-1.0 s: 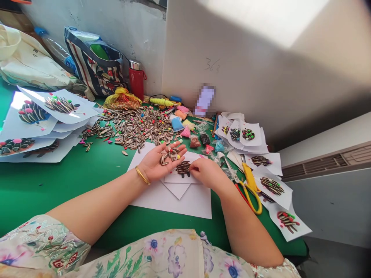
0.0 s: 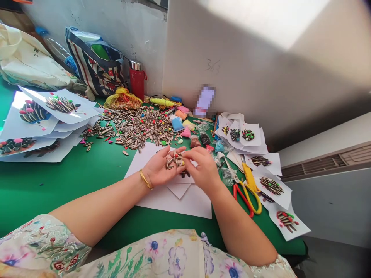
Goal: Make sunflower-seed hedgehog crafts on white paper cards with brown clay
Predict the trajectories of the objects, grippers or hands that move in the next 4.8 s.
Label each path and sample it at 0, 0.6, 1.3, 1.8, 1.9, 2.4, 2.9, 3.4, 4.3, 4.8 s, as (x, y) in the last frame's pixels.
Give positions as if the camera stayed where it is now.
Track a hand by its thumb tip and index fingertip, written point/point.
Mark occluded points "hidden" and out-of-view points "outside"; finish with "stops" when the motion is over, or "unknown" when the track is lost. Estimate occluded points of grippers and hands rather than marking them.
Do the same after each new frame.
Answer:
striped sunflower seed: (180, 157) (194, 163) (193, 166) (193, 166) (192, 166) (192, 166) hidden hidden hidden hidden
left hand: (171, 147)/(185, 147) (165, 142)/(179, 142) (166, 142)/(179, 142) (166, 142)/(179, 142) (166, 142)/(179, 142) (166, 143)/(180, 142) (168, 144)/(181, 144) (171, 146)/(186, 147) stops
right hand: (186, 159)/(182, 159) (199, 162)/(199, 166) (200, 166)/(201, 169) (197, 165)/(198, 169) (197, 166)/(197, 169) (196, 165)/(196, 169) (193, 159)/(190, 160) (187, 162)/(178, 157) (181, 165)/(182, 168) (181, 164)/(180, 167)

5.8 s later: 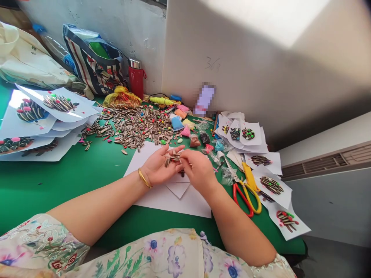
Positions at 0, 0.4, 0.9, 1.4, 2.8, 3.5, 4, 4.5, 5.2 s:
handful of sunflower seeds: (172, 158) (170, 154) (169, 153) (168, 153) (168, 153) (158, 146) hidden hidden hidden
white card with seed hedgehog: (181, 176) (181, 176) (181, 176) (181, 176) (181, 176) (181, 176) (181, 176) (188, 168) (185, 169)
striped sunflower seed: (179, 158) (198, 157) (195, 167) (193, 161) (190, 163) hidden hidden hidden hidden
left hand: (170, 145)/(184, 146) (166, 142)/(180, 143) (165, 141)/(177, 141) (165, 141)/(177, 141) (165, 141)/(177, 141) (158, 135)/(164, 135) (152, 130)/(152, 125) (172, 151)/(175, 153) (175, 162)/(174, 167)
right hand: (184, 159)/(179, 160) (202, 158)/(199, 157) (202, 168)/(201, 170) (196, 160)/(196, 164) (195, 164)/(190, 166) (203, 157)/(196, 155) (206, 168)/(205, 169) (204, 155)/(199, 150) (190, 165)/(179, 163)

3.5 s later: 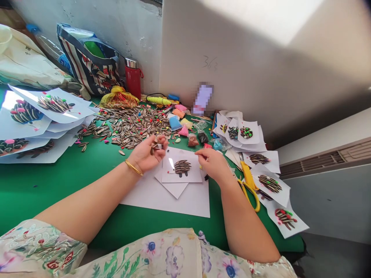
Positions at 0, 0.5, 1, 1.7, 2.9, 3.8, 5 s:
left hand: (155, 135)/(161, 135) (149, 130)/(149, 125) (170, 151)/(172, 153) (173, 163)/(171, 167) (174, 156)/(172, 160) (164, 145)/(168, 144) (175, 150)/(173, 150)
right hand: (201, 156)/(194, 155) (204, 168)/(203, 168) (202, 154)/(197, 149) (188, 165)/(177, 162) (199, 157)/(194, 157) (198, 158)/(192, 158) (199, 157)/(193, 154)

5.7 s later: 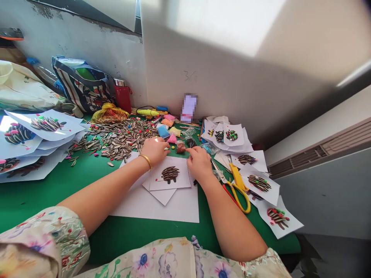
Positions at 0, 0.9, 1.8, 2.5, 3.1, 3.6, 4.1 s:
small pale yellow clay piece: (166, 149) (156, 148) (173, 161) (170, 162) stops
left hand: (169, 151)/(168, 150) (156, 150)/(155, 149) (175, 161)/(173, 169) (172, 164)/(174, 170) (171, 164)/(170, 169) stops
right hand: (191, 158)/(186, 150) (198, 151)/(195, 146) (174, 165)/(171, 158) (170, 167)/(167, 162) (171, 166)/(168, 164) (170, 166)/(168, 168) (169, 165)/(168, 165)

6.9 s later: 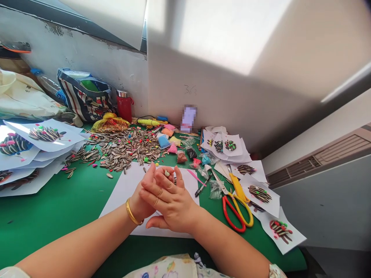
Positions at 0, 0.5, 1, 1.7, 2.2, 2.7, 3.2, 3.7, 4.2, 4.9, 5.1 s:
small pale yellow clay piece: hidden hidden (171, 180) (150, 162) (159, 166) (174, 175) stops
right hand: (145, 229)/(139, 193) (146, 225)/(142, 189) (142, 236)/(139, 194) (143, 221)/(141, 190) (160, 192)/(155, 194) (177, 176)/(173, 172) (177, 177)/(171, 173) (176, 179)/(171, 174) (175, 179)/(171, 173) (175, 179)/(172, 177) (175, 179)/(172, 174)

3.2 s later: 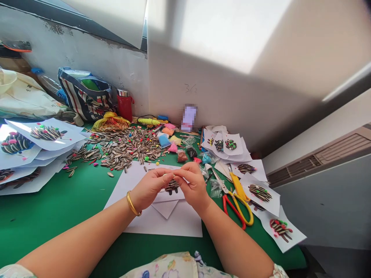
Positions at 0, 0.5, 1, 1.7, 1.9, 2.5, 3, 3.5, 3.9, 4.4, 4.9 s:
left hand: (175, 174)/(177, 178) (174, 173)/(173, 182) stops

